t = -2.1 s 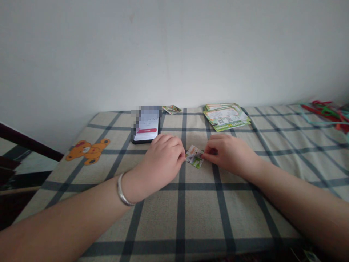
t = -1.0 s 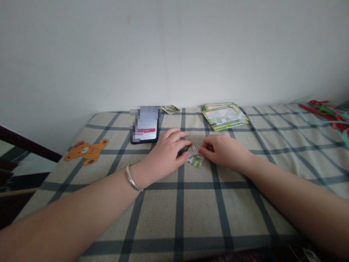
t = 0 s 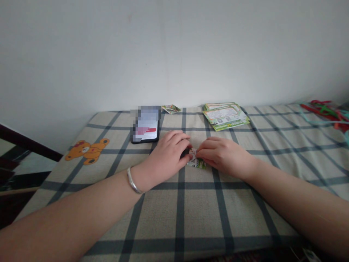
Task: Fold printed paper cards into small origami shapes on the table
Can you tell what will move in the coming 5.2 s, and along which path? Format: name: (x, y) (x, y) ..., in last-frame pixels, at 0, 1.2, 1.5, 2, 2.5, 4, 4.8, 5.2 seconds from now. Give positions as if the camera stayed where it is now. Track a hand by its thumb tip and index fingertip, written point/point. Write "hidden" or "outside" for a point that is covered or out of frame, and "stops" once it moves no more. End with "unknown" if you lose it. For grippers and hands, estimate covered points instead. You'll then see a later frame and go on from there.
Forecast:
small folded printed paper card: (196, 159) (198, 159) (197, 159) (197, 159) (196, 159) (195, 151) (191, 160) (192, 160)
left hand: (192, 155)/(191, 149) (182, 162)/(195, 165) (181, 164)/(193, 168) (178, 165)/(191, 167) (182, 162)/(189, 165) (187, 147)/(186, 147) (183, 159)/(186, 161) (189, 170)/(187, 164)
right hand: (201, 157)/(199, 161) (206, 155)/(203, 158) (209, 154)/(208, 158) (212, 152)/(205, 156) (210, 150)/(205, 153) (200, 156)/(202, 154) (202, 164)/(195, 162) (200, 169)/(198, 162)

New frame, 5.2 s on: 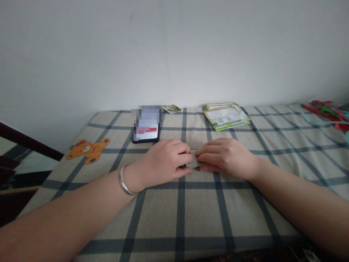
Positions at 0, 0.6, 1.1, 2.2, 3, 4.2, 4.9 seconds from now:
small folded printed paper card: (193, 159) (194, 157) (192, 153) stops
left hand: (190, 169)/(188, 163) (184, 159)/(186, 161) (183, 157)/(180, 160) (188, 154)/(180, 157) (187, 153)/(178, 157) (183, 160)/(188, 161) (180, 161)/(186, 161)
right hand: (200, 169)/(199, 162) (203, 159)/(202, 158) (203, 155)/(203, 157) (198, 150)/(207, 155) (198, 150)/(206, 155) (199, 160)/(195, 160) (201, 157)/(198, 159)

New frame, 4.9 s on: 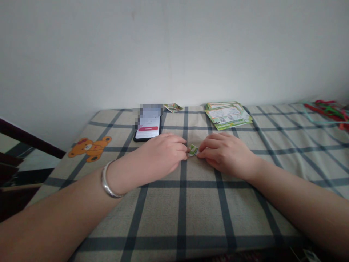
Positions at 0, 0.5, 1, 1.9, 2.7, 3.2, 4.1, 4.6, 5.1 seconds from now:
small folded printed paper card: (193, 151) (194, 151) (193, 151) (194, 149) (194, 150) (193, 149) (196, 148) (196, 148) (197, 145)
left hand: (182, 159)/(188, 159) (180, 159)/(188, 159) (176, 159)/(187, 162) (187, 161)/(191, 157) (188, 158)/(188, 159) (186, 153)/(192, 147) (191, 150)/(196, 143) (191, 146)/(196, 145) (194, 153)/(199, 145)
right hand: (203, 155)/(200, 158) (208, 154)/(203, 157) (211, 155)/(205, 159) (205, 156)/(201, 156) (201, 155)/(203, 156) (201, 151)/(201, 150) stops

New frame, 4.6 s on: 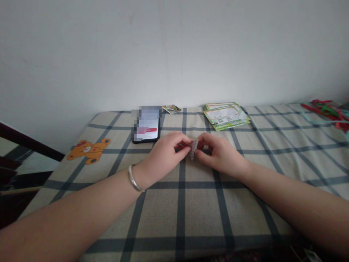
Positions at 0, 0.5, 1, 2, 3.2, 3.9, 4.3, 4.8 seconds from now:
left hand: (189, 148)/(193, 146) (192, 154)/(197, 146) (193, 152)/(196, 144) (189, 156)/(191, 151) (188, 155)/(192, 151) (188, 158)/(187, 149) (189, 153)/(189, 150) (191, 148)/(190, 149)
right hand: (199, 153)/(196, 151) (197, 152)/(198, 150) (200, 151)/(201, 149) (201, 150)/(196, 151) (194, 157)/(197, 150) (191, 164)/(194, 158) (195, 155)/(196, 153) (195, 152)/(200, 155)

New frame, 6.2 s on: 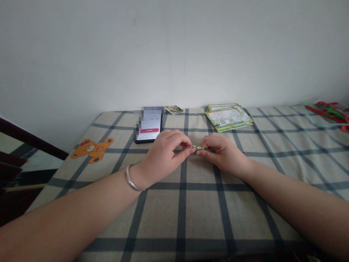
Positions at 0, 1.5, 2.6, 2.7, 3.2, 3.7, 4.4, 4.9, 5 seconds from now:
left hand: (194, 150)/(189, 151) (190, 152)/(191, 154) (185, 149)/(190, 142) (184, 148)/(190, 141) (183, 148)/(190, 141) (190, 150)/(193, 145) (190, 152)/(192, 150) stops
right hand: (197, 152)/(200, 156) (203, 152)/(200, 156) (203, 148)/(204, 145) (204, 145)/(205, 143) (206, 143)/(206, 142) (203, 152)/(198, 149) (200, 153)/(199, 153) (197, 154)/(196, 155) (197, 154)/(196, 156)

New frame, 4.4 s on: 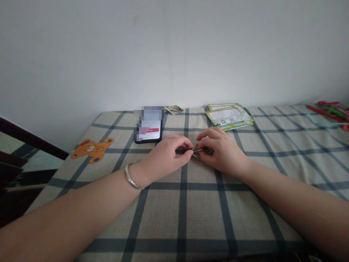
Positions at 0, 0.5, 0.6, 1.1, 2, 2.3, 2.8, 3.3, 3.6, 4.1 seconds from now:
left hand: (191, 151)/(193, 150) (191, 152)/(193, 151) (191, 151)/(195, 150) (194, 155)/(193, 153) (191, 153)/(196, 155) (187, 155)/(190, 154) (193, 159)/(188, 159) (192, 154)/(186, 156) (192, 154)/(188, 155) (194, 157)/(189, 156)
right hand: (200, 152)/(200, 153) (198, 153)/(197, 155) (198, 153)/(197, 155) (202, 155)/(200, 152) (203, 153)/(204, 155) (202, 165)/(202, 157) (201, 163)/(202, 158) (200, 153)/(205, 157) (200, 154)/(206, 156) (197, 154)/(200, 158)

